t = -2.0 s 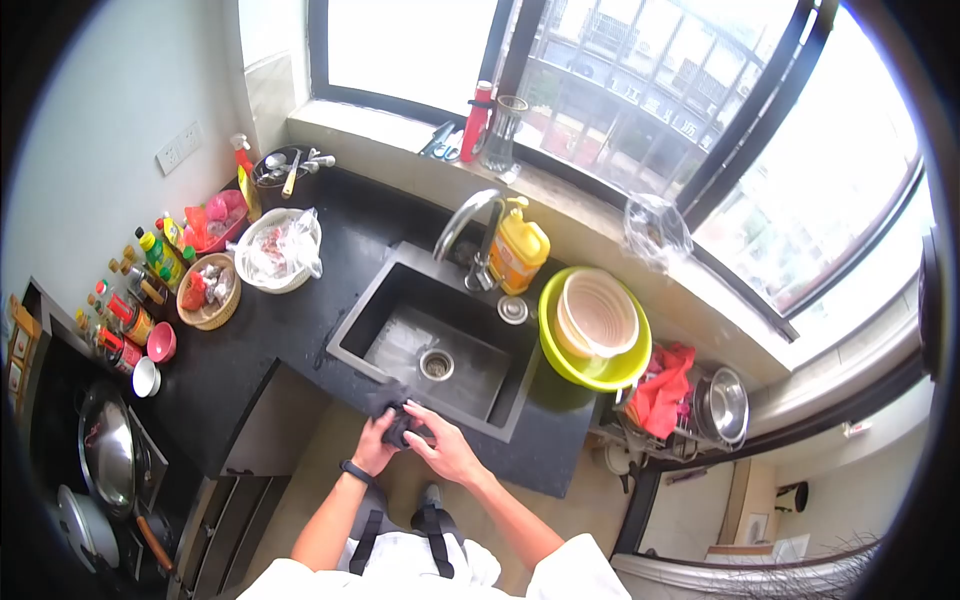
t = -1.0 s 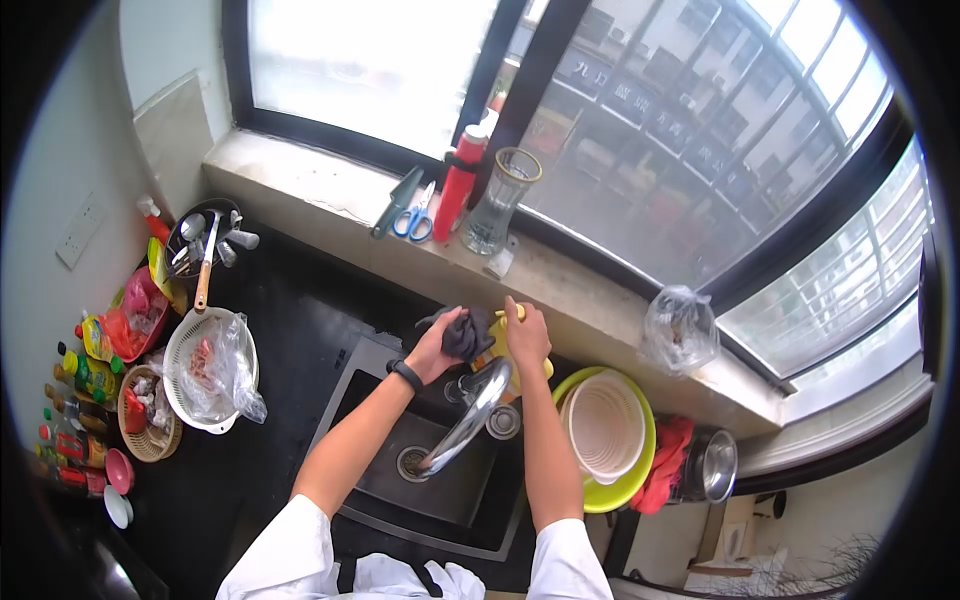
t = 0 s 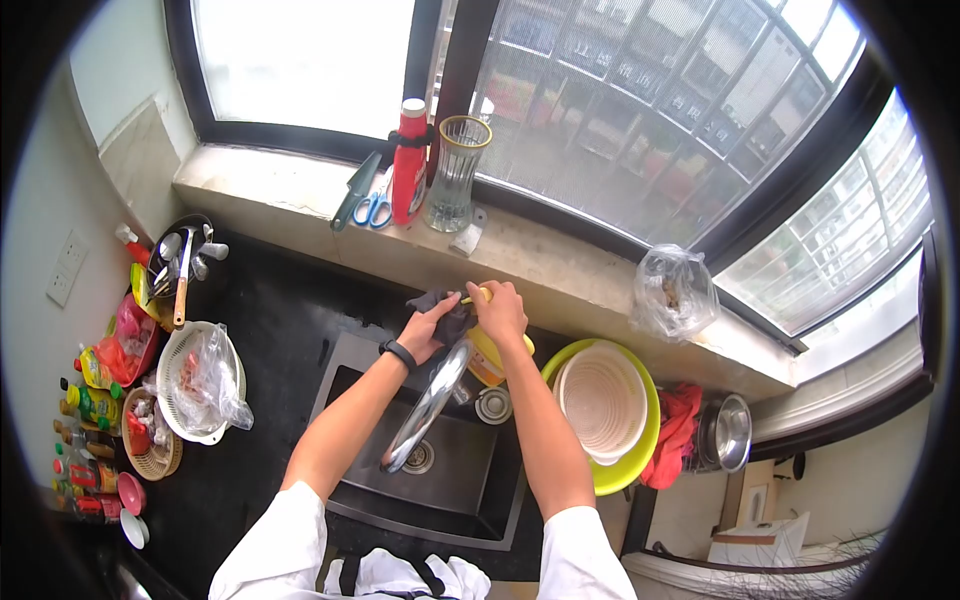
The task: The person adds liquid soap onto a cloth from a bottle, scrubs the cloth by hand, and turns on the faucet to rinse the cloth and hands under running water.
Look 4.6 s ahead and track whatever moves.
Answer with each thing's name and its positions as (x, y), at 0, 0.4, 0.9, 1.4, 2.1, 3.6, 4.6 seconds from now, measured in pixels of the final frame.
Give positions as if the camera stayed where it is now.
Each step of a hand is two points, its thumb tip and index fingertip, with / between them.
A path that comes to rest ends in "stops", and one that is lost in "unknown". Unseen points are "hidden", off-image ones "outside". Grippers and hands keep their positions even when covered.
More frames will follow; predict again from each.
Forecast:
dark grey cloth: (447, 315) (437, 324) (352, 423) (373, 495) (391, 476) (410, 497) (418, 493)
left hand: (451, 295)/(457, 294) (435, 304)/(444, 304) (345, 409)/(352, 402) (375, 485)/(388, 478) (361, 464)/(363, 455) (393, 500)/(378, 482) (403, 488)/(402, 482)
right hand: (472, 285)/(483, 290) (477, 284)/(491, 288) (503, 292)/(510, 283) (391, 482)/(382, 473) (458, 476)/(453, 468) (428, 500)/(429, 492) (439, 491)/(433, 493)

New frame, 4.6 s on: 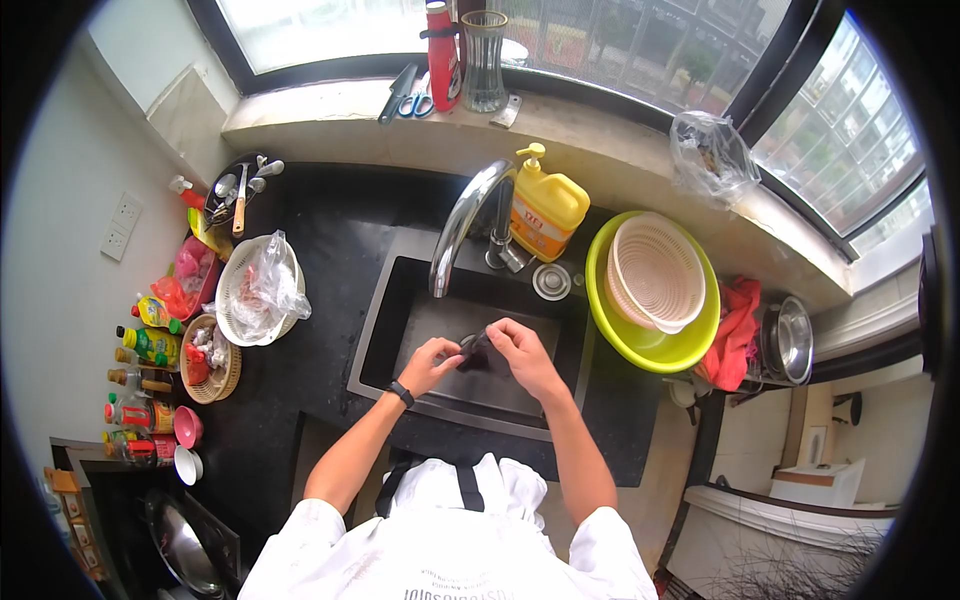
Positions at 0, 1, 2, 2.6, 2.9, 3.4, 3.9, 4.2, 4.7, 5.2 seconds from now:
dark grey cloth: (473, 351) (454, 355) (450, 352) (454, 336) (480, 339) (432, 348) (455, 341) (471, 346) (438, 336) (457, 334)
left hand: (458, 358)/(457, 352) (433, 310)/(445, 323) (442, 305)/(440, 329) (448, 348)/(441, 342) (444, 350)/(444, 356) (430, 329)/(447, 335) (410, 341)/(392, 334) (418, 346)/(406, 352) (436, 329)/(453, 336) (438, 327)/(453, 336)
right hand: (491, 331)/(485, 339) (478, 311)/(473, 330) (466, 332)/(476, 320) (462, 298)/(465, 303) (518, 287)/(519, 297) (435, 332)/(436, 338) (511, 305)/(515, 314) (540, 299)/(540, 305) (442, 333)/(443, 342) (442, 334)/(443, 343)

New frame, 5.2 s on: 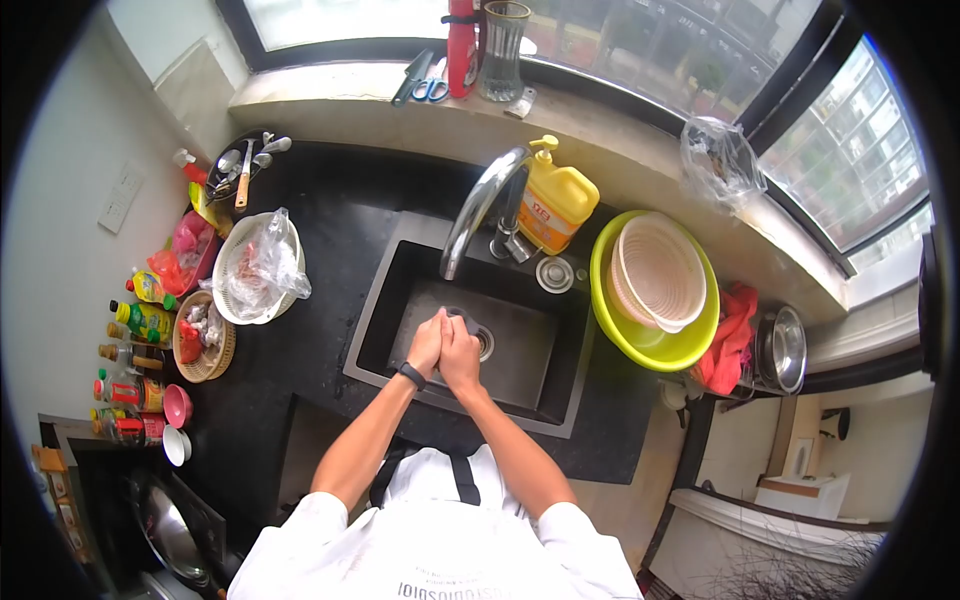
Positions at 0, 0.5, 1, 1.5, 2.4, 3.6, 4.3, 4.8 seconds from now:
dark grey cloth: (461, 321) (464, 321) (453, 334) (459, 326) (454, 324) (453, 332) (459, 321) (443, 308)
left hand: (440, 313)/(455, 323) (443, 311)/(455, 323) (446, 306)/(444, 314) (408, 277)/(395, 298) (451, 295)/(459, 317) (447, 285)/(466, 299) (458, 310)/(463, 319) (444, 293)/(457, 286)
right hand: (446, 319)/(446, 329) (459, 312)/(453, 325) (479, 299)/(477, 317) (523, 300)/(521, 305) (449, 325)/(447, 318) (470, 310)/(471, 333) (469, 307)/(457, 322) (467, 319)/(444, 335)

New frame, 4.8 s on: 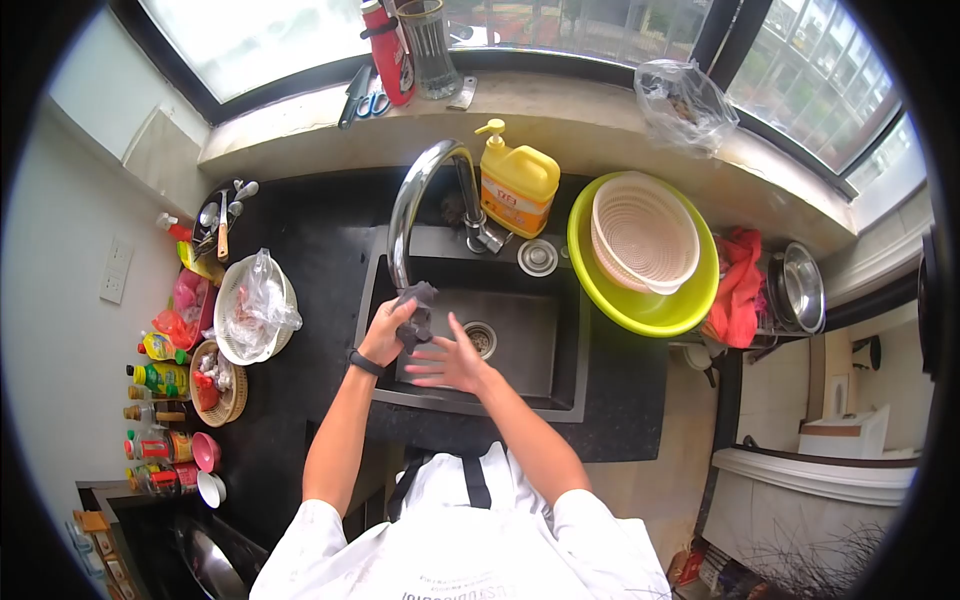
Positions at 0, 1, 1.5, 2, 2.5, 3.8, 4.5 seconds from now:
dark grey cloth: (415, 315) (435, 340) (395, 319) (409, 316) (437, 346) (448, 352) (461, 354)
left hand: (411, 301)/(427, 290) (426, 317)/(439, 321) (378, 284)/(404, 287) (382, 284)/(386, 300) (427, 317)/(433, 340) (438, 331)/(453, 338) (446, 322)/(458, 335)
right hand: (447, 321)/(428, 341) (447, 300)/(441, 322) (426, 317)/(429, 305) (424, 298)/(441, 317) (443, 298)/(442, 318) (456, 320)/(457, 332) (474, 323)/(480, 331)

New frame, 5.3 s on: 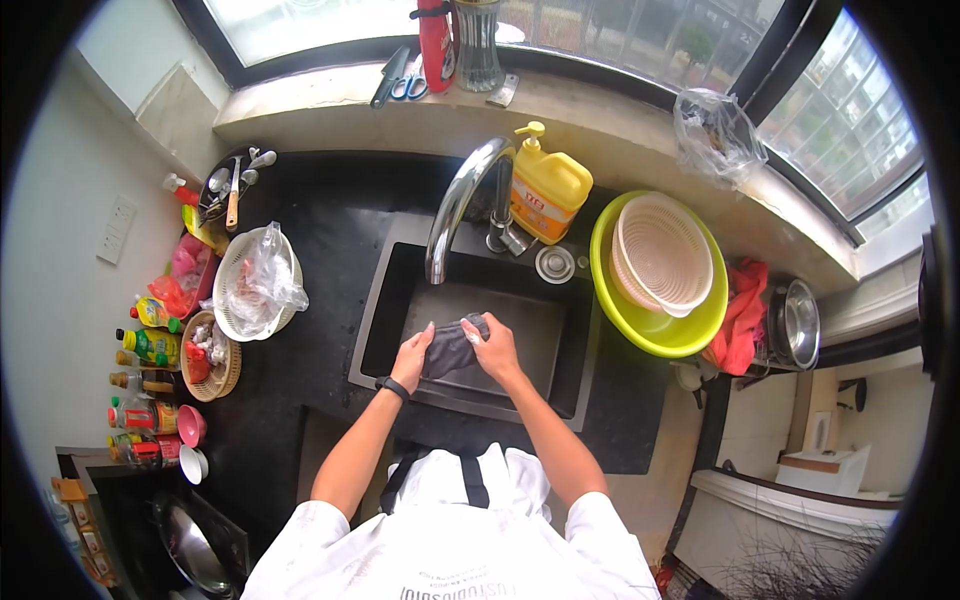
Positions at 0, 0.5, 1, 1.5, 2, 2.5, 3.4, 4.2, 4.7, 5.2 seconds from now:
dark grey cloth: (451, 346) (453, 346) (444, 338) (430, 324) (432, 328) (459, 318) (454, 348) (432, 335) (459, 330) (454, 345)
left hand: (434, 329)/(445, 339) (447, 308)/(454, 329) (441, 309)/(440, 326) (411, 295)/(410, 313) (403, 302)/(391, 316) (435, 343)/(416, 316) (449, 329)/(463, 347) (402, 292)/(388, 311) (423, 301)/(437, 313) (453, 330)/(467, 342)
right hand: (464, 322)/(478, 331) (461, 325)/(454, 339) (461, 334)/(459, 312) (452, 333)/(458, 309) (470, 329)/(469, 320) (516, 294)/(500, 285) (457, 325)/(459, 338) (491, 368)/(492, 350) (499, 319)/(487, 329) (466, 322)/(457, 333)

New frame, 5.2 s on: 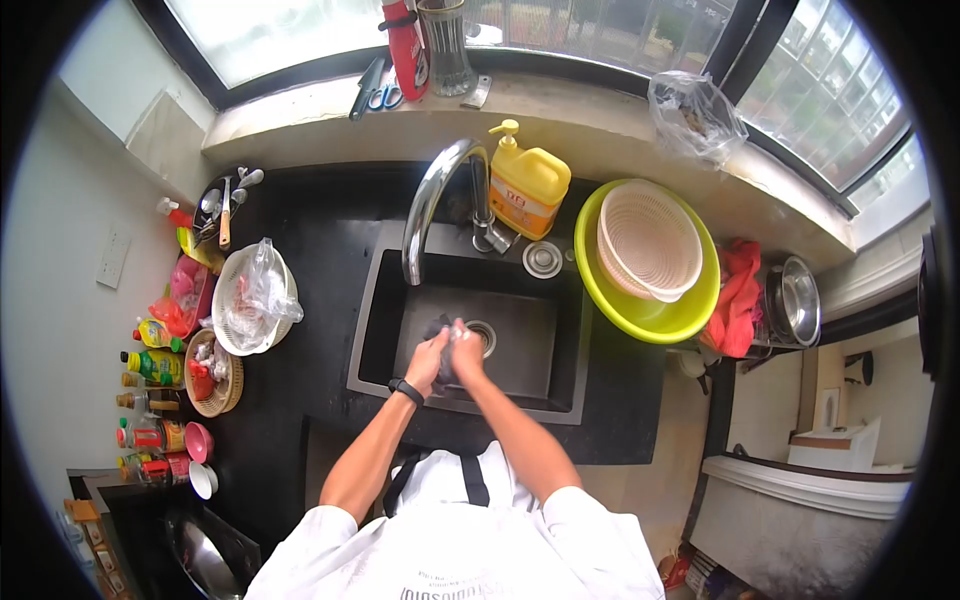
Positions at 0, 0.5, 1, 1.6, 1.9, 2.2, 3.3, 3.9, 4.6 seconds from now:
dark grey cloth: (446, 345) (457, 340) (456, 362) (423, 338) (408, 339) (420, 337) (435, 347) (429, 336) (432, 344)
left hand: (443, 331)/(458, 341) (399, 326)/(391, 334) (447, 327)/(456, 339) (433, 337)/(429, 333) (409, 327)/(414, 316) (387, 360)/(383, 354) (414, 301)/(429, 325) (415, 366)/(415, 345) (422, 321)/(442, 328)
right hand: (455, 322)/(448, 333) (503, 310)/(497, 312) (461, 316)/(456, 330) (469, 335)/(479, 322) (420, 348)/(417, 339) (444, 309)/(443, 307) (452, 316)/(454, 320) (428, 333)/(438, 318) (429, 323)/(431, 336)

